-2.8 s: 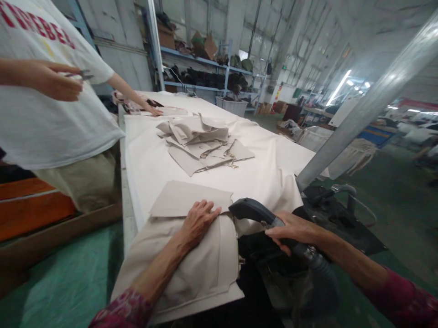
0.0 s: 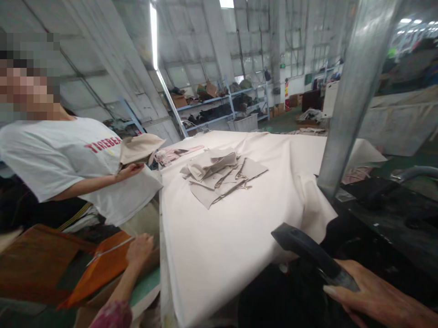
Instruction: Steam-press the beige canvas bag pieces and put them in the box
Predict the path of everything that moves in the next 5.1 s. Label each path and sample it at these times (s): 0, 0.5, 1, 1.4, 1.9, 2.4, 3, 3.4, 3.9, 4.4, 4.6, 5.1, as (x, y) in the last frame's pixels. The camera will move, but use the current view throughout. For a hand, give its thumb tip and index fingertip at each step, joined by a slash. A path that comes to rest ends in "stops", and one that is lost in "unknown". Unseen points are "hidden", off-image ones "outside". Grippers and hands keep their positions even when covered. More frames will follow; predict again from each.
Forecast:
dark handheld steamer with hose: (311, 254) (303, 251) (296, 249) (295, 261) (274, 231) (267, 243) (293, 248) (309, 255) (305, 270) (260, 254) (266, 240) (262, 244)
beige canvas bag piece: (214, 193) (213, 189) (221, 201) (227, 223) (225, 223) (225, 223) (232, 222) (203, 210) (205, 237) stops

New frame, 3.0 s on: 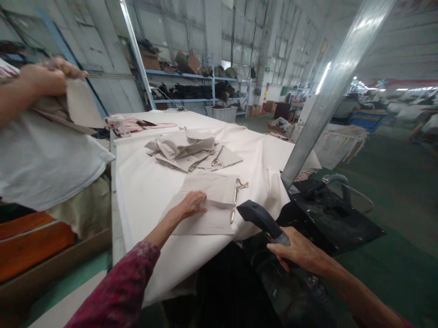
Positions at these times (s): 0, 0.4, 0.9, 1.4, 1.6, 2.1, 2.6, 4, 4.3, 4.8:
dark handheld steamer with hose: (263, 220) (274, 224) (270, 235) (234, 227) (242, 215) (237, 218) (249, 217) (245, 201) (264, 207) (276, 243)
beige canvas bag piece: (204, 204) (181, 188) (175, 224) (166, 223) (166, 226) (163, 224) (172, 258) (156, 240) (114, 190) (178, 254)
left hand: (204, 208)/(206, 203) (183, 177)/(185, 180) (207, 239)/(212, 224) (211, 237)/(212, 226) (212, 237)/(212, 230) (211, 237)/(211, 229) (197, 219)/(197, 217) (160, 187)/(161, 192) (149, 155)/(153, 155) (207, 262)/(211, 251)
right hand: (269, 247)/(279, 257) (280, 251)/(289, 260) (278, 264)/(288, 275) (238, 249)/(245, 254) (242, 234)/(251, 243) (239, 238)/(248, 248) (254, 241)/(264, 252) (249, 223)/(259, 236) (268, 235)/(280, 250) (288, 281)/(300, 292)

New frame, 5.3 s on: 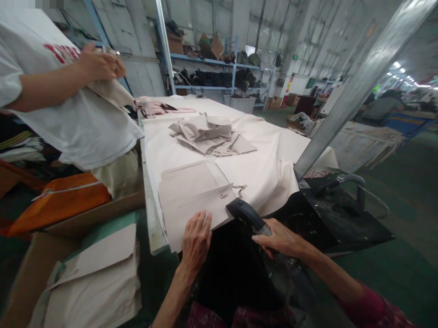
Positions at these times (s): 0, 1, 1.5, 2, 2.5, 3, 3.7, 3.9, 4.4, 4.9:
dark handheld steamer with hose: (249, 217) (190, 202) (187, 213) (171, 208) (212, 199) (229, 207) (268, 209) (260, 221) (211, 244) (197, 228)
beige canvas bag piece: (195, 199) (183, 197) (182, 197) (185, 196) (183, 204) (190, 203) (170, 191) (173, 199) (166, 197) (163, 197)
left hand: (207, 228)/(211, 215) (187, 239)/(192, 224) (185, 240)/(191, 224) (189, 237)/(193, 227) (177, 221)/(177, 216) (174, 212)/(173, 213) (197, 221)/(198, 221) (186, 245)/(191, 238) (174, 247)/(179, 235) (173, 247)/(180, 239)
right hand: (255, 237)/(261, 241) (192, 218)/(203, 224) (194, 233)/(204, 238) (174, 227)/(189, 231) (218, 220)/(229, 228) (234, 229)/(244, 237) (271, 234)/(284, 248) (267, 251)/(278, 259) (222, 279)/(228, 269) (206, 262)/(216, 259)

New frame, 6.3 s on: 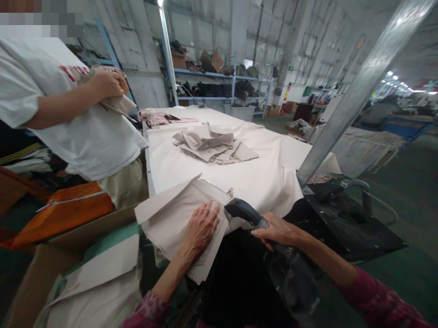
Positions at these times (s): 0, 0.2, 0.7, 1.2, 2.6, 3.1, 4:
dark handheld steamer with hose: (246, 212) (242, 203) (221, 203) (222, 181) (277, 202) (265, 214) (256, 203)
beige canvas bag piece: (183, 223) (183, 223) (183, 222) (186, 222) (172, 175) (190, 211) (190, 208)
left hand: (217, 219)/(219, 206) (216, 219)/(219, 206) (210, 223)/(213, 222) (211, 223)/(212, 227) (199, 172)/(204, 171) (217, 224)/(219, 221) (209, 208)/(207, 202)
right hand: (253, 233)/(260, 237) (247, 220)/(254, 227) (229, 222)/(238, 227) (224, 198)/(234, 208) (282, 228)/(293, 240) (271, 238)/(280, 244) (259, 222)/(269, 232)

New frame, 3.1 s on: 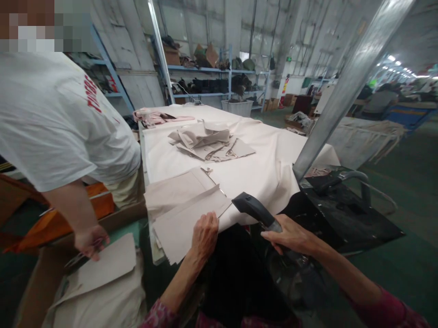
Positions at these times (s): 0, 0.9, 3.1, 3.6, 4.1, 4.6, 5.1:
dark handheld steamer with hose: (257, 210) (249, 199) hidden hidden (282, 206) (255, 213) (228, 231)
beige canvas bag piece: (186, 210) (189, 207) hidden hidden (95, 259) stops
beige canvas bag piece: hidden hidden hidden (207, 152) (210, 176) (199, 204) (198, 203)
pile of beige canvas bag pieces: (207, 142) (207, 142) (207, 142) (209, 138) (209, 144) (201, 156) (201, 156)
left hand: (213, 222)/(215, 218) (204, 206)/(202, 200) unknown
right hand: (263, 234)/(272, 239) (252, 218)/(262, 228) unknown

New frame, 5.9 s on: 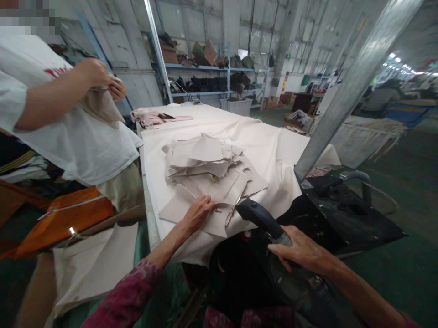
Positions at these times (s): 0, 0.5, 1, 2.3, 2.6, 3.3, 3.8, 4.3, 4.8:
dark handheld steamer with hose: (263, 219) (242, 205) (237, 200) (244, 207) (240, 204) (238, 207) (266, 178) (256, 170) (254, 177)
left hand: (210, 207)/(214, 208) (207, 217)/(215, 209) (204, 215)/(212, 209) stops
right hand: (271, 246)/(278, 254) (248, 224)/(261, 231) (247, 216)/(258, 218) (258, 225)/(271, 230) (250, 222)/(261, 225) (246, 225)/(257, 231) (263, 190)/(271, 198) (253, 178)/(259, 186) (251, 186)/(259, 193)

